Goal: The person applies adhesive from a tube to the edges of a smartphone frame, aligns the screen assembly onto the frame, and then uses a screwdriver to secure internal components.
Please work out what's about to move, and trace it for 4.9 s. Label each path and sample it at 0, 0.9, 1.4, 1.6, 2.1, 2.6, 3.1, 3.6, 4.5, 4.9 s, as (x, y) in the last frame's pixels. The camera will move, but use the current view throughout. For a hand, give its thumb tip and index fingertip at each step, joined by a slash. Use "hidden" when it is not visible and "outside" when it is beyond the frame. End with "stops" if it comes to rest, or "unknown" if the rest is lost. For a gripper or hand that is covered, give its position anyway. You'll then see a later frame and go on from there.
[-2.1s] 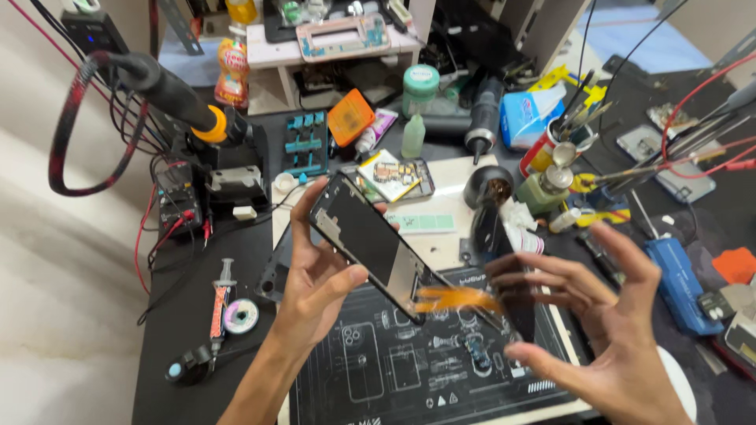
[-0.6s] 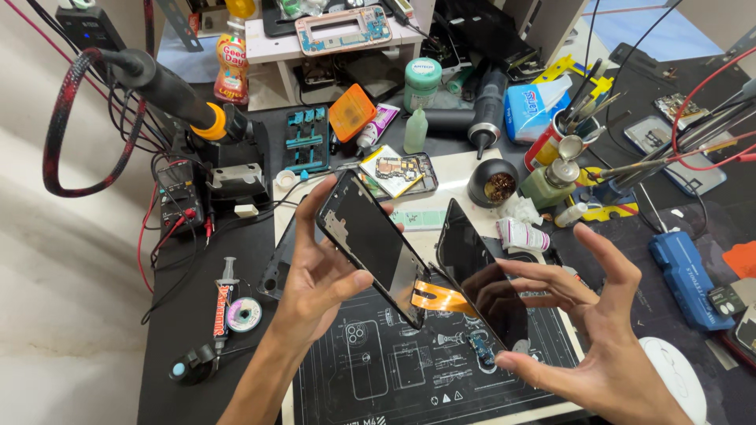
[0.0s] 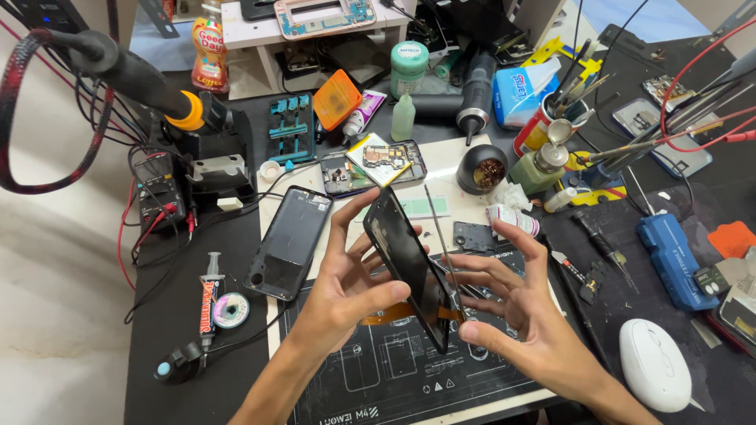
black phone frame with battery: (406, 267) (413, 275) (421, 278) (419, 276) (415, 275) (421, 283) (410, 293) (421, 290) stops
phone screen with orange flex cable: (445, 257) (483, 251) (478, 255) (478, 258) (450, 266) (438, 272) (448, 290) (439, 291) (436, 295) (427, 293)
left hand: (403, 292)/(373, 192) (406, 300)/(373, 200) (419, 308)/(379, 204) (420, 309)/(376, 202) (420, 312)/(377, 201) (429, 321)/(390, 205) (434, 306)/(382, 219) (435, 307)/(388, 216) (440, 318)/(396, 217) (440, 319)/(402, 220)
right hand: (464, 328)/(495, 225) (476, 326)/(523, 231) (469, 334)/(515, 242) (468, 337)/(513, 250) (461, 354)/(493, 267) (456, 359)/(467, 272) (459, 342)/(443, 274) (458, 343)/(446, 278) (456, 358)/(440, 286) (451, 365)/(432, 291)

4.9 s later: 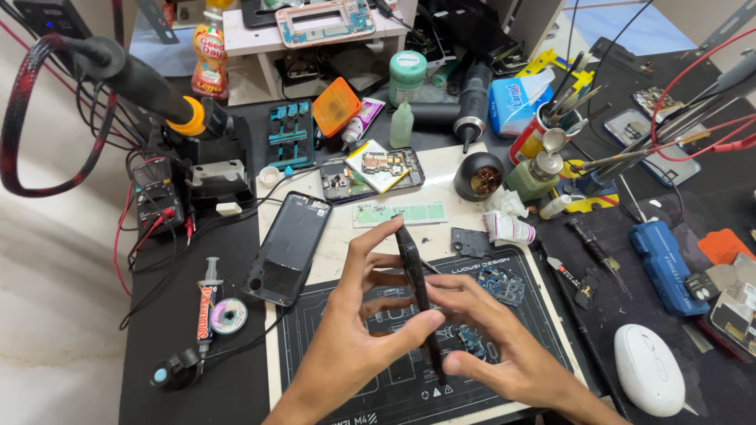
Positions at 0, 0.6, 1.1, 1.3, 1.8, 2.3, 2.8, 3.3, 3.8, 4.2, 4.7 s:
black phone frame with battery: (417, 295) (486, 357) (483, 335) (442, 290) (442, 296) (480, 321) (445, 344) (395, 312) (422, 349) (450, 373) (448, 373)
phone screen with orange flex cable: (423, 295) (490, 361) (483, 335) (442, 290) (442, 296) hidden hidden hidden hidden hidden hidden
small blue charging board: (470, 340) hidden hidden hidden hidden hidden hidden (465, 333) (492, 297) (465, 326) (457, 327)
left hand: (437, 320)/(398, 222) (460, 369)/(479, 316) (484, 349)/(491, 297) (446, 279)/(467, 269) (442, 277)/(467, 280) (459, 334)/(455, 303) (446, 332)/(453, 325) (394, 300)/(402, 282) (424, 321)/(435, 305) (452, 354)/(460, 342) (453, 355)/(461, 340)
right hand: (447, 366)/(427, 293) (514, 340)/(505, 326) (513, 302)/(515, 250) (491, 378)/(514, 273) (478, 341)/(475, 333) (516, 291)/(516, 277) (485, 295)/(481, 277) (464, 349)/(468, 318) (505, 310)/(504, 295) (482, 329)/(475, 307) (480, 336)/(473, 311)

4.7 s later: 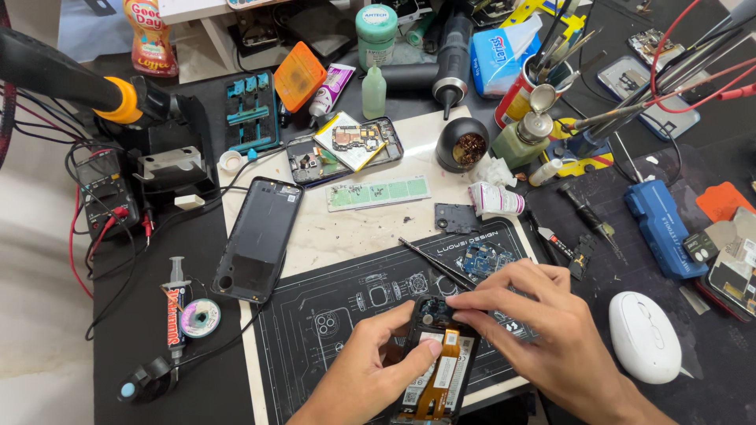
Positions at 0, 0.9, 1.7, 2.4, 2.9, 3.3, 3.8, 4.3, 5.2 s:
black phone frame with battery: (435, 364) (429, 368) (429, 374) (440, 383) (440, 386) (439, 386) (430, 343) (371, 266) (410, 316)
small blue charging board: (442, 315) (437, 321) (436, 326) (444, 344) (447, 356) (449, 325) (452, 292) (400, 324) (411, 384)
left hand: (439, 346)/(448, 327) (432, 348)/(435, 330) (417, 329)/(418, 317) (425, 345)/(437, 346) (439, 369)/(438, 361) (439, 368)/(436, 363) (410, 315)/(420, 312) (377, 279)/(358, 229) (408, 312)/(401, 260)
right hand: (467, 324)/(457, 299) (467, 353)/(454, 313) (465, 354)/(450, 321) (459, 349)/(451, 337) (465, 362)/(456, 347) (463, 363)/(454, 348) (473, 292)/(460, 285) (441, 320)/(431, 301) (488, 276)/(498, 240)

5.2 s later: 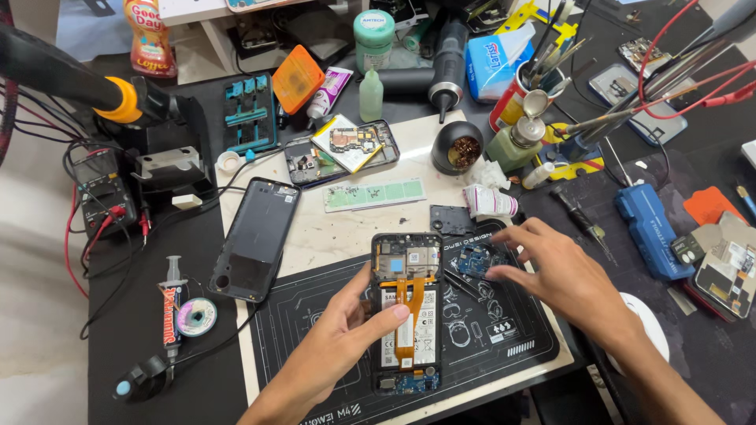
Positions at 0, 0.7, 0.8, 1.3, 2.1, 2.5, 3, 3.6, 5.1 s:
black phone frame with battery: (406, 314) (426, 347) (426, 348) (432, 350) (434, 349) (434, 350) (430, 361) (426, 361) (421, 358)
small blue charging board: (406, 381) (416, 412) (415, 414) (420, 416) (423, 414) (421, 413) hidden hidden (412, 418)
blue phone motherboard: (476, 260) (470, 257) (462, 265) (450, 288) (448, 292) (451, 293) (442, 306) (437, 306) (432, 303)
left hand: (404, 310)/(398, 259) (408, 357)/(414, 284) (410, 360)/(418, 286) (414, 363)/(424, 288) (418, 360)/(416, 291) (416, 358)/(412, 294) (420, 315)/(444, 304) (411, 314)/(435, 302) (405, 312)/(428, 300)
right hand: (484, 275)/(494, 240) (516, 279)/(507, 258) (499, 288)/(491, 268) (486, 299)/(475, 285) (485, 299)/(472, 282) (487, 298)/(479, 283) (470, 311)/(472, 294) (472, 313)/(453, 304) (460, 326)/(452, 320)

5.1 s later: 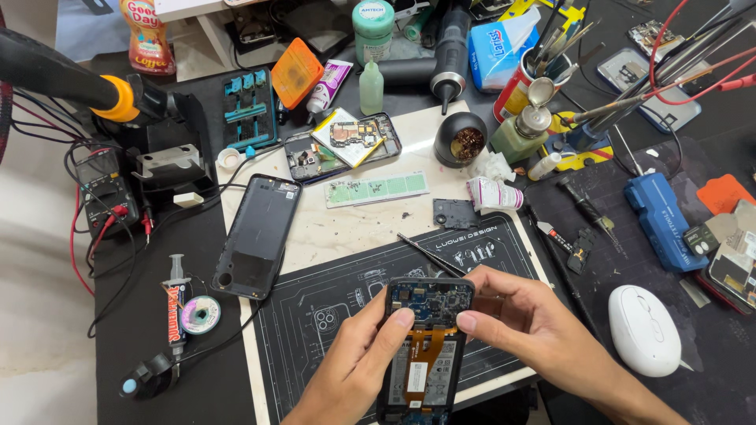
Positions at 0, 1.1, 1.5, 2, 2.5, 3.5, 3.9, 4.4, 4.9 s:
black phone frame with battery: (423, 357) (418, 338) (417, 339) (426, 344) (429, 347) (424, 336) (429, 341) (418, 343) (419, 350)
small blue charging board: (413, 417) (416, 397) (418, 399) (420, 401) (422, 399) hidden hidden (411, 396) (410, 408)
blue phone motherboard: (429, 305) (420, 289) (417, 291) (432, 304) (437, 312) (432, 301) (438, 309) (425, 305) (425, 307)
left hand: (406, 310)/(430, 298) (399, 301)/(409, 283) (413, 319)/(422, 281) (423, 336)/(424, 299) (422, 346)/(418, 306) (424, 334)/(421, 306) (424, 339)/(423, 314) (414, 328)/(425, 302) (413, 335)/(425, 301)
right hand: (462, 324)/(454, 318) (454, 327)/(452, 306) (454, 332)/(456, 312) (449, 333)/(432, 299) (449, 340)/(437, 305) (441, 324)/(427, 302) (444, 332)/(445, 319) (445, 358)/(432, 308) (453, 335)/(429, 317)

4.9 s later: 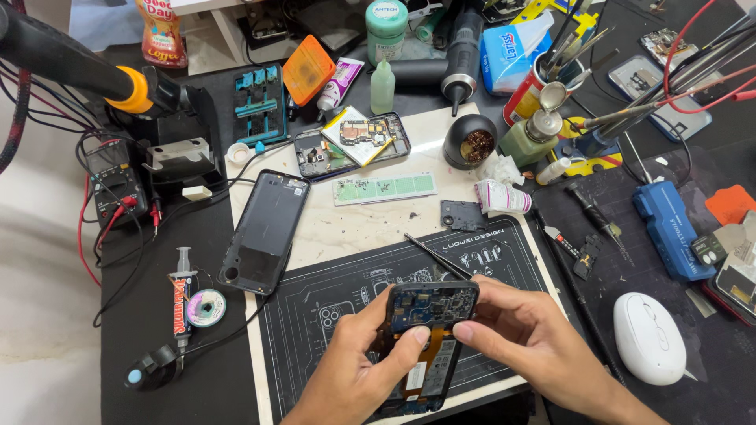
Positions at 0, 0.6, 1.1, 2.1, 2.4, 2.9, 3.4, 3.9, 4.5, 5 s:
black phone frame with battery: (425, 348) (422, 314) (407, 355) (440, 342) (411, 346) stops
small blue charging board: (416, 405) (425, 382) (379, 414) (424, 283) (402, 288) (396, 290) hidden hidden hidden hidden
blue phone motherboard: (432, 306) (419, 256) (431, 303) (460, 396) (419, 399) (414, 398) (405, 397) (412, 395) stops
black loudspeaker module: (587, 256) (587, 256) (587, 256) (606, 257) (549, 264) (438, 277) (371, 291) (380, 290) stops
left hand: (420, 333)/(432, 299) (419, 307)/(427, 269) (409, 347)/(406, 310) (433, 306)/(435, 289) (407, 311)/(412, 294) (395, 312)/(402, 292) (391, 323)/(401, 296) (379, 294)/(391, 286) (382, 297)/(402, 296) (380, 296)/(399, 296)
right hand: (460, 335)/(436, 315) (467, 274)/(448, 265) (443, 308)/(427, 274) (558, 266)/(596, 243) (602, 274)/(614, 244) (477, 294)/(469, 275) (425, 289)/(415, 282) (421, 292)/(424, 274) (428, 285)/(415, 280) (416, 288)/(414, 287)

